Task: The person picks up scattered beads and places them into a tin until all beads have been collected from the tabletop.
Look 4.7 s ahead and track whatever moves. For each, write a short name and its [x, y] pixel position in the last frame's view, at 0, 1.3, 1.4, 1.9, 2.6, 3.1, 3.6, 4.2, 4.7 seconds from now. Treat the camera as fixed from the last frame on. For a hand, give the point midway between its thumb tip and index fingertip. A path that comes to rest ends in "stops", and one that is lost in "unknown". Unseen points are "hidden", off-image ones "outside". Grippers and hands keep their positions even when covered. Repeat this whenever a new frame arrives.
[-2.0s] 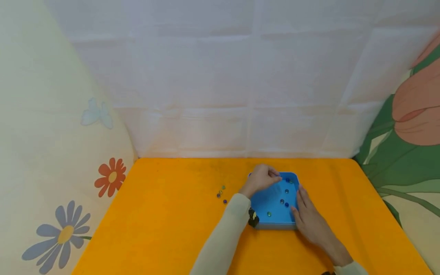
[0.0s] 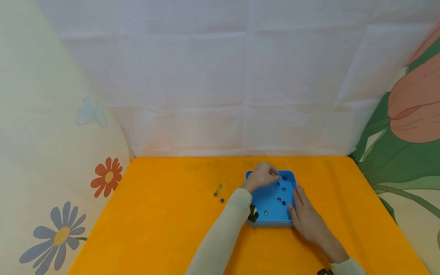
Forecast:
blue glass bead: [216, 194] hidden hidden hidden [216, 193] [216, 194] [225, 183] [250, 173] [266, 170]
left hand: [273, 176] [249, 186] [241, 188] [214, 192] [209, 197] [209, 197] [219, 186] [243, 175] [258, 172]

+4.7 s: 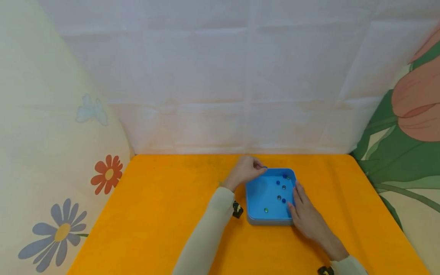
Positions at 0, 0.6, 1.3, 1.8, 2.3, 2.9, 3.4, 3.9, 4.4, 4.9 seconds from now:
blue glass bead: [265, 169] [276, 173] [275, 176] [263, 214] stops
dark blue glass bead: [222, 198] [222, 198] [222, 198] [222, 198] hidden hidden [222, 198] [221, 197] [232, 185] [248, 177]
left hand: [258, 170] [268, 174] [269, 176] [267, 175] [246, 177] [219, 197] [216, 201] [216, 200] [226, 187] [241, 178]

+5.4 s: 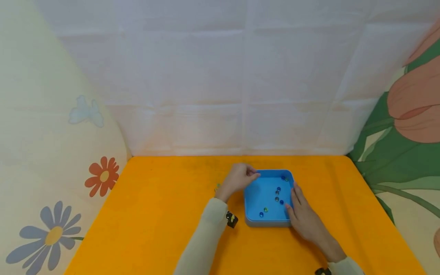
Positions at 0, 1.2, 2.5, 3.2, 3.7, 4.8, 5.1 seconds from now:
dark blue glass bead: [259, 174] [280, 190] stops
yellow-green glass bead: [216, 190] [216, 190] [216, 190] [216, 191] [217, 190] [247, 177] [261, 176]
left hand: [251, 175] [265, 175] [208, 190] [210, 192] [209, 191] [240, 177] [253, 176]

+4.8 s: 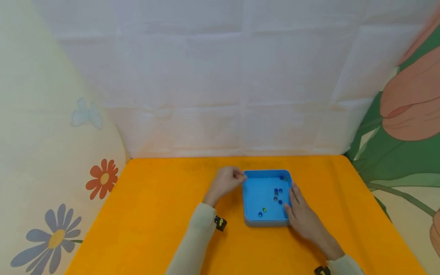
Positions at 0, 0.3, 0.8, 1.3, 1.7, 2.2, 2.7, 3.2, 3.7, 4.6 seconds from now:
yellow-green glass bead: [245, 177] [259, 175] [269, 173] [271, 175] [275, 187] stops
green glass bead: [217, 186] [217, 186] [217, 186] [217, 186] [217, 186] [217, 186] [218, 186] [218, 185] [218, 186] [233, 181]
left hand: [238, 178] [251, 176] [262, 173] [264, 175] [262, 172] [232, 178] [214, 184] [211, 187] [212, 187] [226, 183]

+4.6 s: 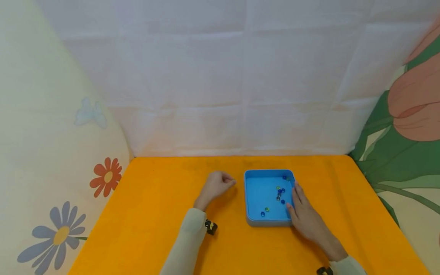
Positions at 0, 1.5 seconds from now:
green glass bead: [235, 181] [273, 175]
left hand: [228, 182] [266, 175]

